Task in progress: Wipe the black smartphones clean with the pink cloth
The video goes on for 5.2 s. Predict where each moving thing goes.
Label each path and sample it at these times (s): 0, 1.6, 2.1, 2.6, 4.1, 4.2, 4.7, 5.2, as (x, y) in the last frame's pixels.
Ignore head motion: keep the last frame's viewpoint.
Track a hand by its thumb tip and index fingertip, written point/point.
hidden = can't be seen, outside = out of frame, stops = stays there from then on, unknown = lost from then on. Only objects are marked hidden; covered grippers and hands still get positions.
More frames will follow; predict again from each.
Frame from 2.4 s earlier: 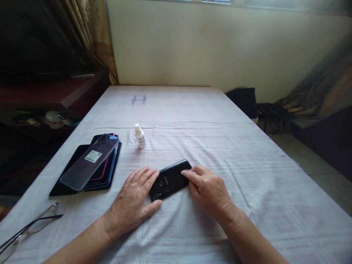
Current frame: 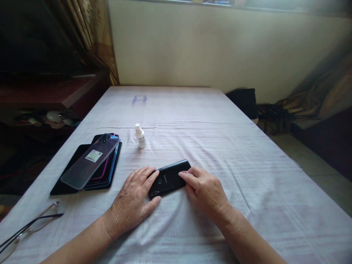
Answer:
small pink cloth: (185, 173) (192, 168) (193, 165) (199, 174) (187, 175) (185, 177) (187, 168) (192, 167)
right hand: (190, 179)/(179, 175) (198, 174)/(187, 170) (197, 169)/(186, 167) (202, 179)/(191, 177) (188, 180)/(179, 174) (186, 182)/(177, 177) (190, 174)/(180, 168) (193, 171)/(185, 167)

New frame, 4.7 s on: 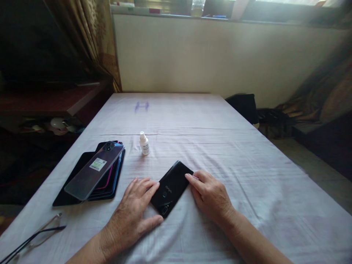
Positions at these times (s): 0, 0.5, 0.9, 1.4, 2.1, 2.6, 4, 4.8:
small pink cloth: (192, 176) (196, 175) (195, 176) (194, 177) (189, 182) (189, 183) (190, 183) (198, 176)
right hand: (195, 182)/(184, 176) (198, 179)/(189, 175) (198, 180)/(188, 176) (196, 182)/(186, 178) (192, 187)/(182, 182) (191, 188)/(181, 183) (193, 188)/(182, 183) (199, 180)/(189, 175)

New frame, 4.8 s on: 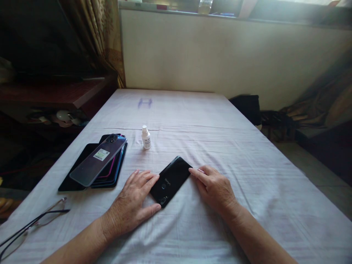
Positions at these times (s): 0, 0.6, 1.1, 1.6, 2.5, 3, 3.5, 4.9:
small pink cloth: (197, 171) (199, 171) (198, 169) (196, 170) (187, 169) (186, 173) (186, 174) (183, 171)
right hand: (198, 176)/(188, 170) (198, 175)/(191, 169) (198, 175)/(189, 169) (196, 176)/(186, 170) (190, 174)/(180, 171) (188, 177)/(177, 173) (187, 178)/(178, 174) (183, 176)/(175, 173)

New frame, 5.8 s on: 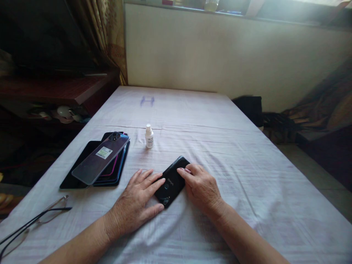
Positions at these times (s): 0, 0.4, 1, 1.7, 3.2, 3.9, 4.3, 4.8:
black Vivo smartphone: (174, 181) (175, 181) (175, 182) (175, 181) (175, 180) (174, 181) (175, 181) (182, 172)
small pink cloth: (185, 170) (186, 178) (186, 177) (193, 184) (193, 181) (185, 186) (194, 169) (194, 164)
right hand: (185, 176)/(177, 170) (187, 183)/(177, 180) (186, 182)/(177, 179) (195, 189)/(182, 186) (191, 186)/(182, 180) (188, 189)/(177, 185) (197, 174)/(188, 168) (198, 168)/(188, 164)

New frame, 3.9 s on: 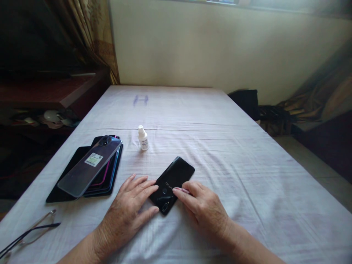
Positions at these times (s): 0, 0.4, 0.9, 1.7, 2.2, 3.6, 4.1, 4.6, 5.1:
black Vivo smartphone: (172, 185) (173, 184) (179, 174) stops
small pink cloth: (183, 190) (192, 170) (192, 165) (191, 183) (195, 172) (194, 170) (194, 169) (188, 175) (193, 165)
left hand: (155, 205)/(158, 188) (161, 209)/(161, 181) (177, 196)/(171, 175) (159, 194)/(169, 185) stops
right hand: (187, 193)/(175, 189) (195, 175)/(186, 170) (196, 169)/(186, 165) (194, 189)/(181, 188) (196, 177)/(186, 174) (195, 175)/(185, 171) (195, 174)/(184, 169) (191, 180)/(179, 178) (194, 170)/(183, 166)

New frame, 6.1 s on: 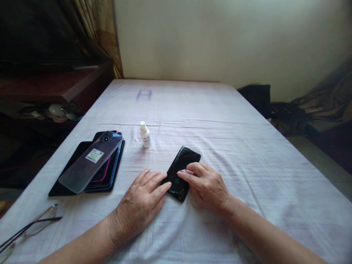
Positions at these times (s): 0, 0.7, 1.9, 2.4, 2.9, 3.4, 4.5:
small pink cloth: (187, 172) (189, 170) (193, 176) (197, 170) (193, 176) (199, 166) (202, 162)
right hand: (188, 176)/(178, 174) (189, 174)/(180, 172) (195, 182)/(184, 177) (197, 175)/(187, 170) (195, 182)/(183, 178) (200, 172)/(190, 167) (203, 168)/(195, 162)

